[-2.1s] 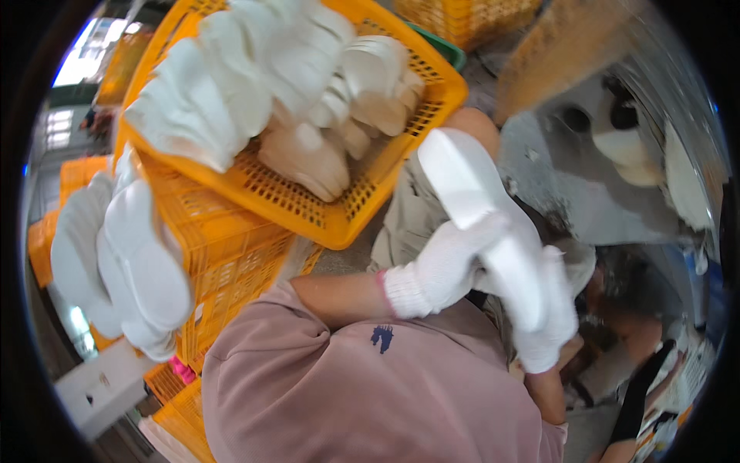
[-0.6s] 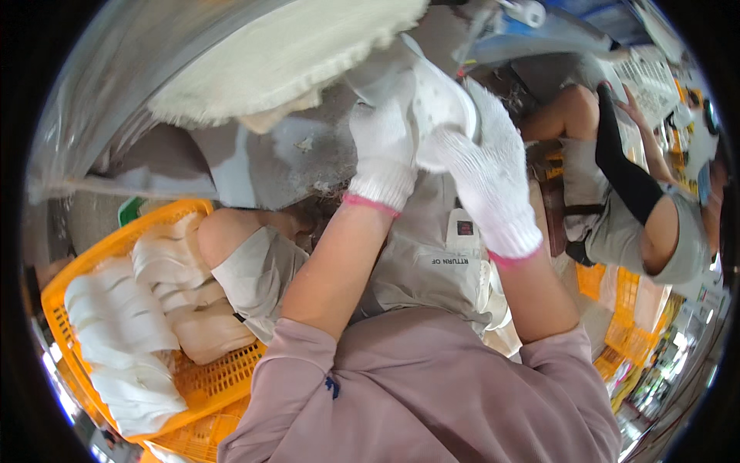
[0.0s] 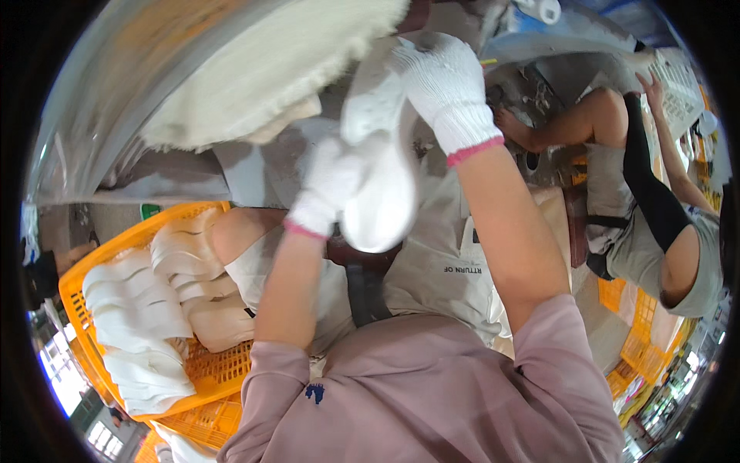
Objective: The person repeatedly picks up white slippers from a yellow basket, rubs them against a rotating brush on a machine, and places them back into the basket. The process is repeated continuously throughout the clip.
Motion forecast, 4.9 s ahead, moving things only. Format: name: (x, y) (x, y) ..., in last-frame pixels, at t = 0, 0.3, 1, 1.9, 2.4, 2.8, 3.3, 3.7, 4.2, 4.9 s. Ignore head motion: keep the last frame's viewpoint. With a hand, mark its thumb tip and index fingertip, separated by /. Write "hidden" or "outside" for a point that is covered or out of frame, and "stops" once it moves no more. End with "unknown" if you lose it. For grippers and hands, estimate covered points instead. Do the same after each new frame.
white slipper: (379, 156) (422, 108) (332, 131) (331, 118) (333, 173) (328, 131) (339, 147) (344, 147) (369, 174) (518, 227)
left hand: (377, 140)/(374, 151) (404, 94)/(412, 89) (303, 112)/(322, 101) (327, 120)/(334, 107) (289, 110)/(328, 107) (289, 100)/(315, 83) (315, 112)/(338, 102) (323, 100)/(349, 89) (295, 106)/(319, 87) (352, 202)/(347, 189)
right hand: (399, 56)/(421, 51) (430, 164)/(420, 135) (308, 163)/(323, 142) (305, 140)/(320, 128) (311, 236)/(316, 173) (311, 183)/(311, 143) (328, 201)/(347, 166) (322, 183)/(337, 167) (370, 203)/(373, 174) (444, 221)/(442, 193)

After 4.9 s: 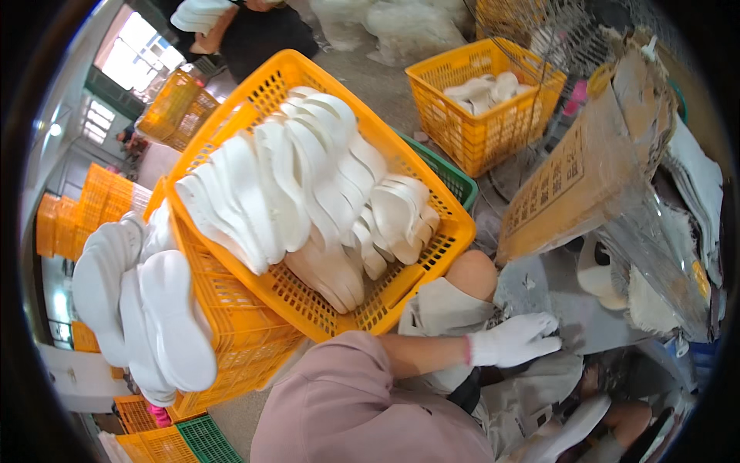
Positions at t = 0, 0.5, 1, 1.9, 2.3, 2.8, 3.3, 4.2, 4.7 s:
pair of white slippers: hidden (228, 5) (299, 99) (562, 383) (618, 350) (607, 356) (609, 342) (607, 358) (563, 328)
left hand: (552, 346)/(547, 334) (248, 121)/(203, 110) (284, 46)/(297, 61) (558, 334)/(565, 341) (607, 296)/(619, 305) (591, 304)/(604, 313) (599, 304)/(606, 301) (593, 311)/(603, 321) (549, 275)/(571, 288)
right hand: (547, 394)/(561, 380) (541, 403)/(552, 391) (466, 365)/(479, 337) (565, 401)/(574, 370) (637, 344)/(629, 332) (622, 361)/(617, 339) (613, 340)/(612, 325) (614, 370)/(617, 351) (561, 329)/(564, 308)

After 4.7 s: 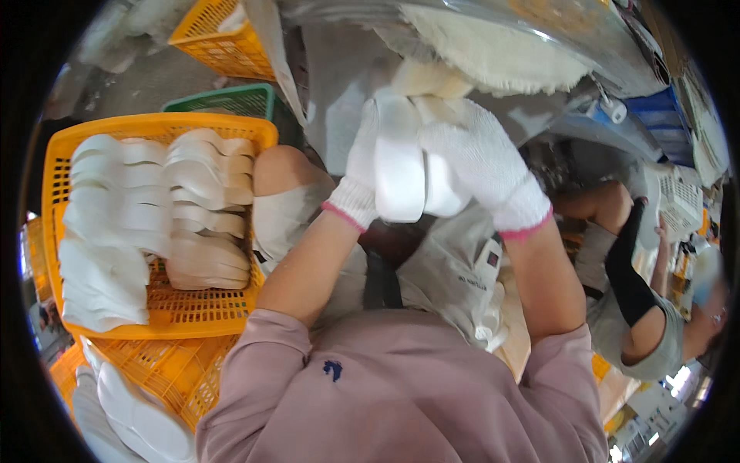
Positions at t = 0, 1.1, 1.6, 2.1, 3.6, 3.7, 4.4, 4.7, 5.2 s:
pair of white slippers: (416, 156) (411, 166) (422, 142) (78, 262) hidden hidden hidden hidden hidden
stack of white slippers: (113, 231) (113, 231) (113, 231) (113, 231) (206, 292) (206, 292) (210, 275) (195, 264) (200, 269)
white slipper: hidden hidden hidden hidden hidden hidden (153, 245) (312, 253) (449, 233)
left hand: (374, 111)/(416, 108) (380, 171)/(420, 155) (384, 163)/(406, 148) (67, 303)/(72, 260) (279, 311)/(278, 296) (275, 313)/(273, 299) (212, 267)/(185, 255) (196, 272)/(183, 261) (441, 199)/(445, 201)
right hand: (416, 159)/(408, 133) (399, 222)/(427, 191) (408, 230)/(427, 218) (349, 355)/(320, 300) (230, 331)/(196, 284) (230, 331)/(193, 291) (176, 249)/(177, 222) (354, 210)/(329, 159) (479, 212)/(468, 189)

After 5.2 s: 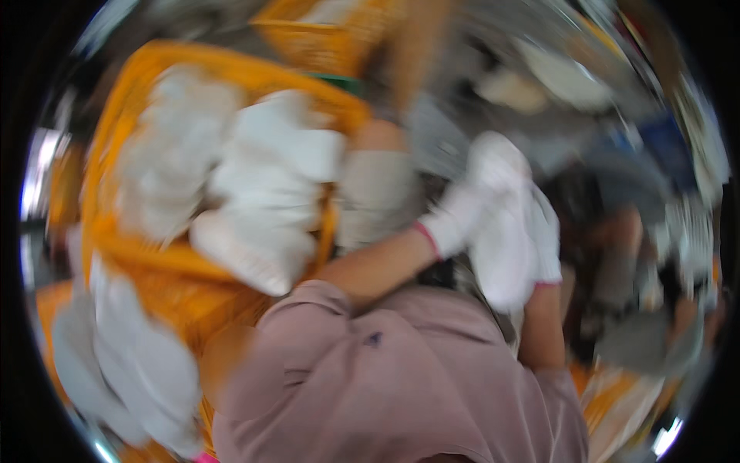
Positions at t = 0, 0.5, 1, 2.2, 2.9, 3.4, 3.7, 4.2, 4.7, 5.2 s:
white slipper: (503, 220) (574, 181) (533, 130) (519, 121) (499, 158) (494, 130) (497, 172) (492, 153) (491, 139) (491, 127)
left hand: (501, 189)/(501, 195) (544, 135)/(552, 137) (503, 104)/(505, 104) (498, 112)/(493, 110) (484, 100)/(521, 125) (484, 115)/(493, 122) (483, 118)/(496, 133) (475, 95)/(498, 108) (482, 112)/(485, 112) (492, 131)/(476, 112)
right hand: (529, 202)/(521, 186) (580, 203)/(598, 188) (555, 144)/(561, 130) (550, 120)/(551, 126) (498, 192)/(502, 161) (490, 142)/(497, 133) (489, 144)/(494, 133) (476, 133)/(486, 120) (480, 146)/(496, 128) (479, 122)/(496, 116)

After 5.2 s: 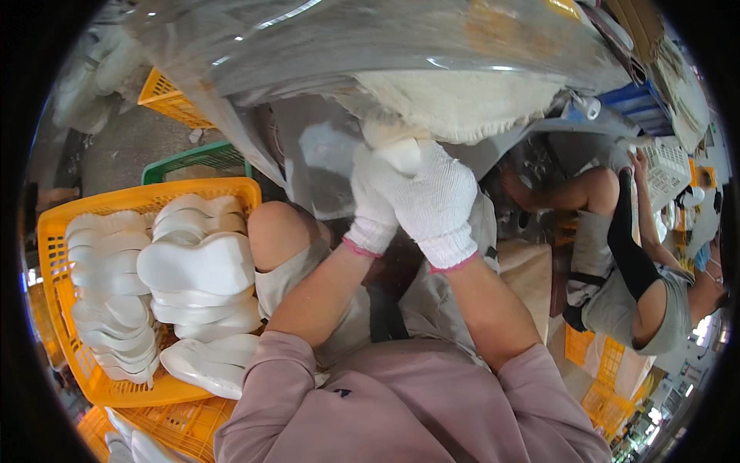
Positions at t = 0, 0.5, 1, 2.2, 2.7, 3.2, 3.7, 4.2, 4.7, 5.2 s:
white slipper: (399, 156) (405, 193) (416, 203) (410, 198) (432, 206) (429, 213) (445, 218) hidden hidden hidden
white slipper: (197, 265) (197, 265) (197, 265) (197, 265) (197, 265) (197, 265) (197, 265) (207, 253) (192, 257) (478, 247)
left hand: (404, 153)/(379, 135) (368, 130)/(399, 140) (383, 147)/(426, 152) (362, 146)/(378, 137) (382, 152)/(409, 147) (372, 151)/(403, 143) (389, 175)/(417, 166) (174, 244)/(151, 263) (159, 254)/(157, 261) (378, 261)/(346, 227)
right hand: (375, 171)/(397, 148) (401, 234)/(416, 211) (416, 268)/(418, 236) (414, 233)/(413, 209) (427, 237)/(443, 211) (421, 235)/(433, 200) (444, 282)/(460, 242) (520, 301)/(529, 288) (222, 263)/(201, 236) (477, 270)/(473, 252)

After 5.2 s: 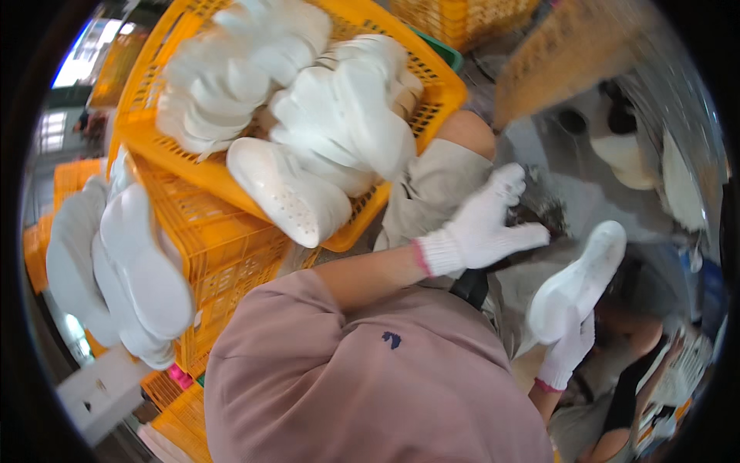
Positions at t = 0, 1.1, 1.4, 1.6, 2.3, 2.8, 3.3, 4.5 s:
white slipper: (576, 281) (576, 191) (622, 232) (635, 204) (619, 219) (582, 178) (557, 220) (574, 178)
left hand: (537, 225)/(526, 183) (571, 186)/(568, 166) (626, 206)/(624, 196) (628, 180)/(624, 183) (609, 215)/(608, 210) (577, 139)/(582, 145) (585, 152)/(597, 173) (582, 140)/(587, 149)
right hand: (568, 296)/(570, 282) (628, 196)/(625, 203) (628, 247)/(641, 245) (640, 226)/(656, 231) (605, 247)/(627, 228) (576, 193)/(591, 177) (568, 197)/(578, 176) (571, 184)/(593, 188)

